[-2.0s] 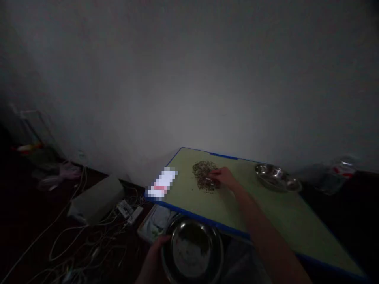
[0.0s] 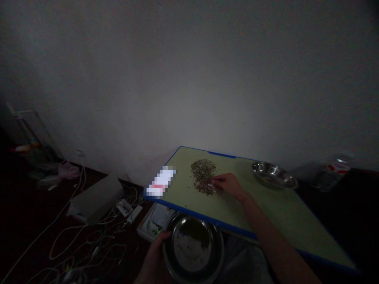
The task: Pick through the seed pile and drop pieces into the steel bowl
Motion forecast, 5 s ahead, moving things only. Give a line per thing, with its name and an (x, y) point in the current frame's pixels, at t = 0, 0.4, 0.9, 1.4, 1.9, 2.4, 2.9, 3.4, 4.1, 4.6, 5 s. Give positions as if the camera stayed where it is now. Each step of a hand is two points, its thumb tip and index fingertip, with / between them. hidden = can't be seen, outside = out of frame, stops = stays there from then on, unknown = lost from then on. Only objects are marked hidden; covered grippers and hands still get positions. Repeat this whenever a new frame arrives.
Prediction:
steel bowl with green seeds: (194, 248) (194, 248) (194, 248) (194, 248) (194, 249) (194, 249) (195, 249) (196, 249) (196, 248) (187, 241) (181, 236)
clear pinkish plastic scraper: (208, 186) (222, 187) (221, 189) (221, 191) (221, 192) (218, 194) (215, 198) (213, 208) (210, 214) (198, 190) (191, 187)
left hand: (176, 231)/(181, 237) (177, 231)/(183, 234) (177, 233)/(183, 237) (176, 231)/(184, 235) (177, 232)/(186, 235) (177, 233)/(184, 236) (177, 232)/(183, 236) (178, 231)/(186, 235) (177, 232)/(183, 236) (172, 229)/(175, 232) (165, 226)/(169, 228)
right hand: (212, 181)/(210, 183) (228, 184)/(225, 186) (228, 187)/(225, 187) (228, 188)/(225, 189) (228, 189)/(225, 190) (227, 192)/(222, 193) (226, 200)/(220, 197) (228, 212)/(219, 208) (224, 218)/(215, 214) (204, 196)/(199, 192) (199, 191)/(195, 189)

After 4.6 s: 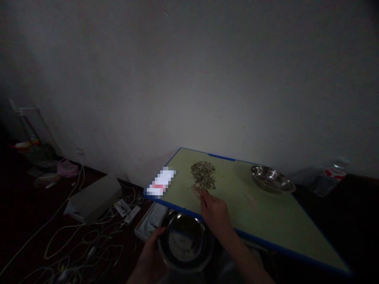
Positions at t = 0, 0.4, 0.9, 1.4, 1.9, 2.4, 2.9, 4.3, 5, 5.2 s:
steel bowl with green seeds: (185, 241) (180, 237) (176, 237) (176, 236) (185, 244) (191, 249) stops
clear pinkish plastic scraper: (197, 191) (191, 188) (185, 207) (183, 206) (216, 187) (215, 190) (214, 192) (214, 195) (219, 193) (219, 193)
left hand: (171, 229)/(174, 232) (164, 226)/(168, 228) (162, 227)/(164, 227) (161, 225)/(164, 227) (169, 231)/(173, 234) (174, 234)/(180, 239) (175, 234)/(179, 239) (175, 234)/(183, 237) stops
right hand: (204, 197)/(198, 193) (198, 193)/(194, 190) (196, 210)/(190, 208) (194, 210)/(187, 206) (223, 184)/(218, 182) (222, 187)/(217, 186) (221, 188)/(216, 188) (220, 191)/(215, 191) (224, 189)/(220, 191) (225, 189)/(221, 190)

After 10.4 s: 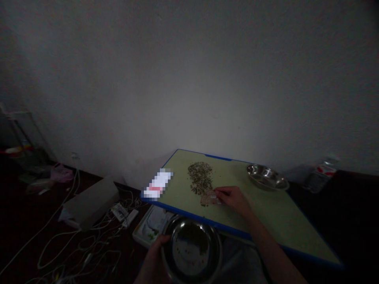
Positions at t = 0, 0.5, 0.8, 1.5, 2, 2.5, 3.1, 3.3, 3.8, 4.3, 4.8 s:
clear pinkish plastic scraper: (210, 197) (212, 196) (211, 197) (210, 197) (209, 197) (206, 201) (205, 211) (206, 211) (203, 202) (201, 203) (209, 202)
right hand: (217, 193)/(212, 193) (219, 191)/(214, 192) (218, 191)/(213, 193) (217, 192)/(213, 194) (216, 192)/(211, 193) (213, 196)/(209, 197) (213, 206)/(209, 210) (213, 205)/(209, 209) (214, 207)/(208, 203) (214, 219)/(204, 210) (224, 219)/(211, 208)

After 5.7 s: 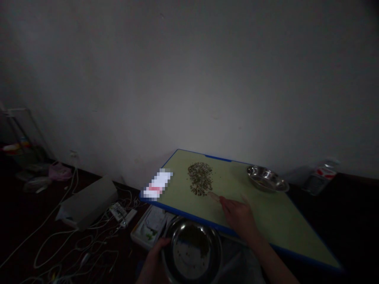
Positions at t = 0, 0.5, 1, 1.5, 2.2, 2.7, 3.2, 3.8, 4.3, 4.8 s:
clear pinkish plastic scraper: (214, 196) (202, 184) (200, 188) (199, 191) (199, 192) (199, 193) (200, 193) (199, 196) stops
right hand: (225, 204)/(219, 200) (209, 180)/(205, 182) (207, 183)/(204, 186) (205, 185)/(203, 188) (205, 188)/(203, 193) (205, 188)/(204, 195) (206, 190)/(206, 196) (205, 191)/(204, 196) (204, 191)/(204, 198) (204, 192)/(204, 199)

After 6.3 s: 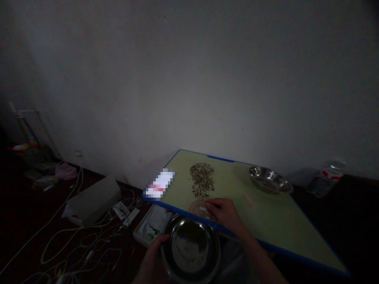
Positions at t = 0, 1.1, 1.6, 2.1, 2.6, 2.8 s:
clear pinkish plastic scraper: (200, 209) (219, 199) (218, 198) (216, 199) stops
right hand: (207, 203)/(203, 206) (228, 200)/(223, 199) (227, 199)/(221, 197) (225, 200)/(220, 198) stops

